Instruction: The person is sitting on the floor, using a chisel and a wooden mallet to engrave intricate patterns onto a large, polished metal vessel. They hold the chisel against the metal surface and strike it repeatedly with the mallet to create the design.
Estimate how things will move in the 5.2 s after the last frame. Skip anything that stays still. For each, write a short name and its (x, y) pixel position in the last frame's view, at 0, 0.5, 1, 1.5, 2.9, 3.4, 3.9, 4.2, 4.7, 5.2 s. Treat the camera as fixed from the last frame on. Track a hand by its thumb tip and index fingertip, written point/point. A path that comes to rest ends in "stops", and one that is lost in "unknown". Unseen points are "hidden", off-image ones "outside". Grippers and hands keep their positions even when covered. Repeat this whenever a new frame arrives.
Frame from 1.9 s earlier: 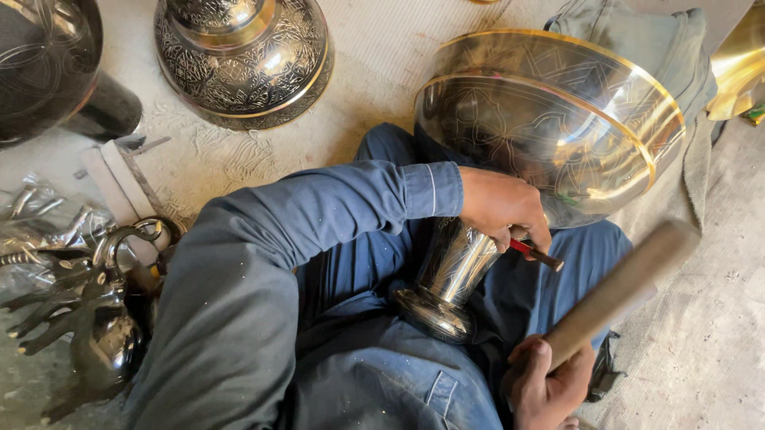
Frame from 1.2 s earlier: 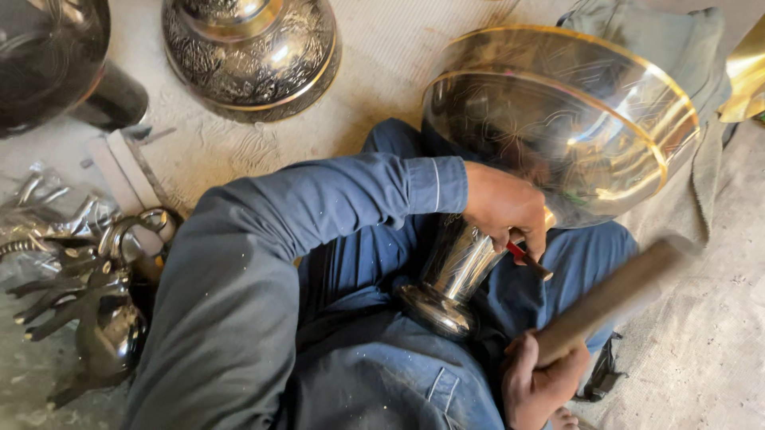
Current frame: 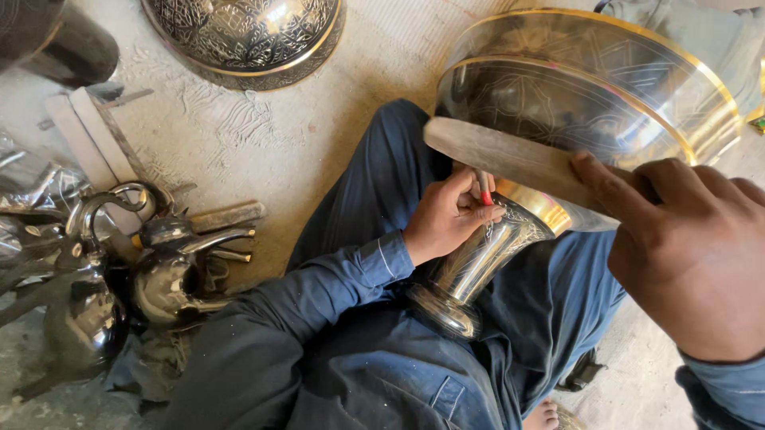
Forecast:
red-banded metal chisel: (483, 186) (482, 197) (482, 208) (481, 219) (519, 212) (543, 241) (483, 185) (498, 198) (554, 203) (559, 248)
flat wooden mallet stick: (550, 171) (495, 215) (534, 232) (569, 223) (622, 224) (610, 265) (623, 204) (577, 204) (687, 233) (616, 297)
left hand: (497, 209)/(482, 200) (487, 237)/(483, 223) (489, 236)/(484, 216) (499, 235)/(487, 219) (513, 237)/(528, 197) (530, 243)/(560, 228) (502, 209)/(486, 189) (511, 218)/(496, 202) (538, 226)/(569, 191) (525, 251)/(573, 247)
right hand: (637, 205)/(584, 151) (588, 251)/(539, 205) (639, 287)/(592, 234) (648, 258)/(625, 221) (659, 305)/(669, 265) (635, 322)/(671, 304) (662, 283)/(686, 236) (675, 273)/(680, 221) (690, 316)/(706, 276) (612, 337)/(650, 335)

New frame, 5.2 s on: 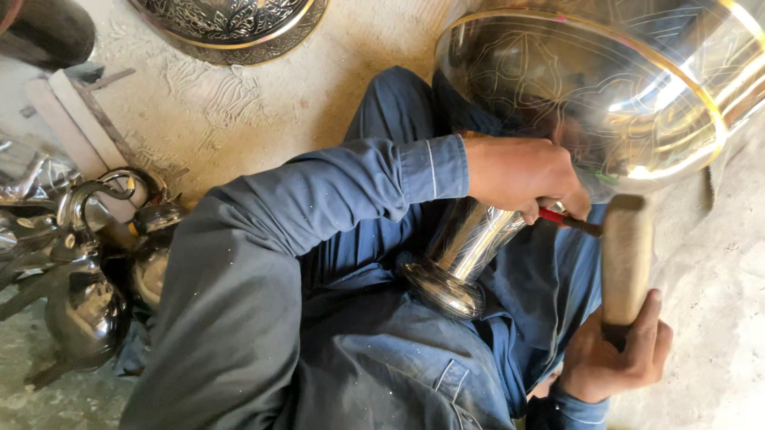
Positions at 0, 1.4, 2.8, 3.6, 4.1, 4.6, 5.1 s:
red-banded metal chisel: (567, 221) (563, 181) (482, 175) (525, 172) (552, 209) (550, 214) (549, 205)
flat wooden mallet stick: (625, 269) (665, 205) (552, 151) (660, 295) (651, 261) (605, 244) (602, 222)
left hand: (530, 225)/(581, 219) (545, 207)/(581, 169) (505, 193)/(486, 181) (523, 192)/(543, 164) (514, 216)/(576, 209) (514, 217)/(563, 213) (517, 214)/(562, 200)
right hand: (620, 308)/(659, 306) (696, 283)/(733, 240) (638, 175)/(599, 115) (575, 279)/(616, 260) (552, 308)/(562, 306) (538, 299)/(558, 308) (553, 292)/(571, 294)

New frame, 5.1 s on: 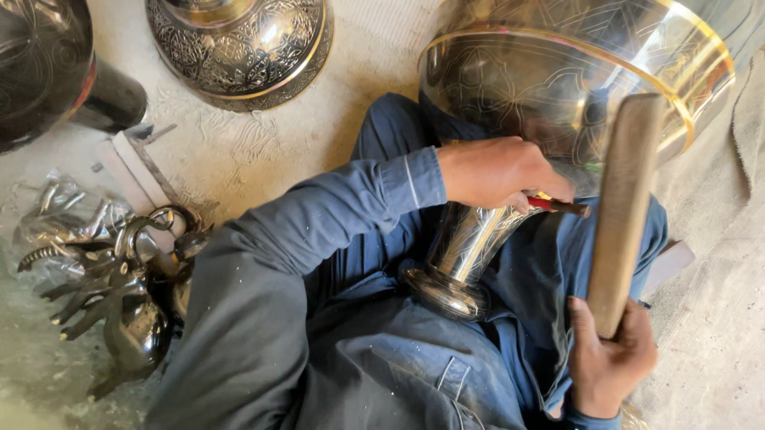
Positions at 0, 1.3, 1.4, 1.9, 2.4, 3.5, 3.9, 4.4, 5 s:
red-banded metal chisel: (557, 207) hidden hidden (546, 170) (563, 211) (527, 174) (559, 192) (522, 173) (546, 174)
flat wooden mallet stick: (622, 221) (531, 190) (549, 197) (656, 197) (669, 230) (697, 222) (664, 236) (684, 249) (637, 194)
left hand: (526, 219)/(569, 201) (501, 190)/(492, 170) (509, 191)/(498, 172) (534, 194)/(554, 155) (528, 223)/(566, 205) (518, 196)/(541, 156) (536, 212)/(573, 183) (523, 200)/(540, 165) (532, 195)/(553, 152)
right hand: (578, 298)/(599, 300) (606, 289)/(642, 228) (615, 286)/(657, 231) (682, 292)/(726, 277) (615, 316)/(642, 312) (610, 284)/(662, 264) (638, 300)/(687, 266) (618, 295)/(680, 274) (699, 281)/(712, 233)

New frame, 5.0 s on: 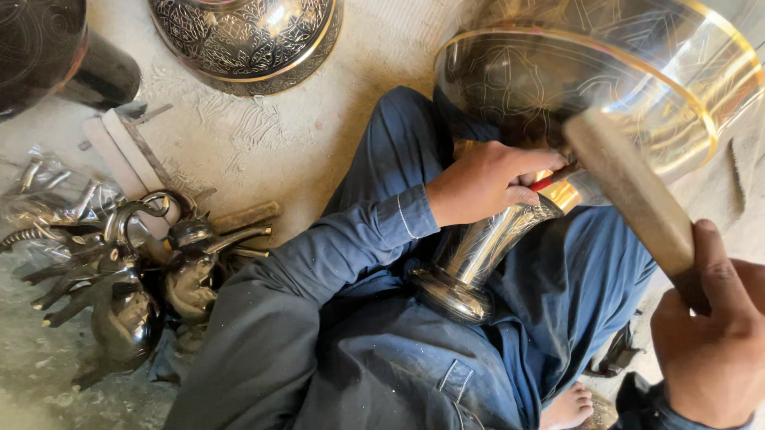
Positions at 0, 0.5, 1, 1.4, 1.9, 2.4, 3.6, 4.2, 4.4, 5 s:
red-banded metal chisel: (552, 178) (493, 171) (491, 173) (478, 193) (478, 190) (537, 178) (549, 196) (507, 167) (500, 167) (459, 189)
flat wooden mallet stick: (639, 203) (647, 160) (581, 153) (533, 182) (515, 164) (658, 182) (632, 232) (596, 156) (590, 159) (562, 167)
left hand: (536, 198)/(561, 157) (507, 198)/(502, 171) (508, 196)/(488, 191) (500, 205)/(485, 187) (498, 204)/(484, 191) (527, 208)/(540, 178) (524, 217)/(550, 185) (510, 199)/(514, 170) (507, 196)/(499, 176) (485, 205)/(465, 189)
right hand: (694, 292)/(712, 246) (697, 245)/(734, 194) (677, 200)/(634, 141) (616, 223)/(570, 156) (618, 217)/(576, 147) (732, 283)/(728, 231) (666, 306)/(694, 268) (696, 230)/(679, 171) (693, 213)/(660, 157) (656, 199)/(618, 157)

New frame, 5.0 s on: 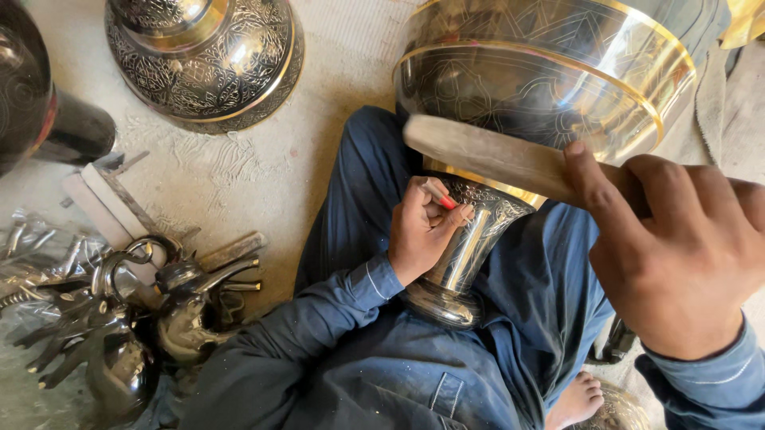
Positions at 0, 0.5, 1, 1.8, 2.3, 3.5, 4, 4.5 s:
red-banded metal chisel: (439, 196) (461, 182) (479, 186) (491, 192) (454, 193) (441, 198) (455, 183) (451, 185)
flat wooden mallet stick: (526, 165) (544, 166) (558, 155) (613, 217) (521, 178) (510, 188) (536, 162) (529, 166)
left hand: (466, 208)/(444, 195) (478, 207)/(463, 196) (487, 213)/(482, 193) (488, 217)/(491, 193) (471, 208)/(460, 196) (465, 211)/(447, 195) (472, 203)/(454, 194) (469, 202)/(459, 185)
right hand: (618, 184)/(575, 150) (613, 198)/(588, 154) (652, 222)/(623, 173) (621, 272)/(650, 230) (624, 216)/(593, 175) (573, 203)/(541, 161) (629, 194)/(586, 153) (614, 194)/(570, 154)

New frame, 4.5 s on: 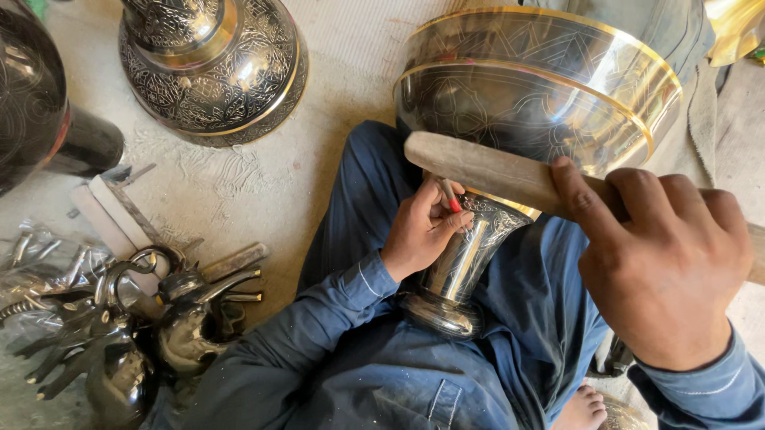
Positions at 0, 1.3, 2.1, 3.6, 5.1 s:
red-banded metal chisel: (451, 197) (345, 177) (442, 195) (527, 225) (464, 192)
flat wooden mallet stick: (526, 178) (622, 254) (576, 217) (606, 282) (569, 198)
left hand: (468, 214)/(458, 197) (374, 184)/(360, 170) (463, 210)/(447, 190) (496, 237)/(532, 221) (479, 213)/(469, 188)
right hand: (609, 205)/(565, 166) (561, 278)/(592, 262) (592, 264)/(618, 224) (577, 320)/(616, 298) (634, 236)/(609, 195)

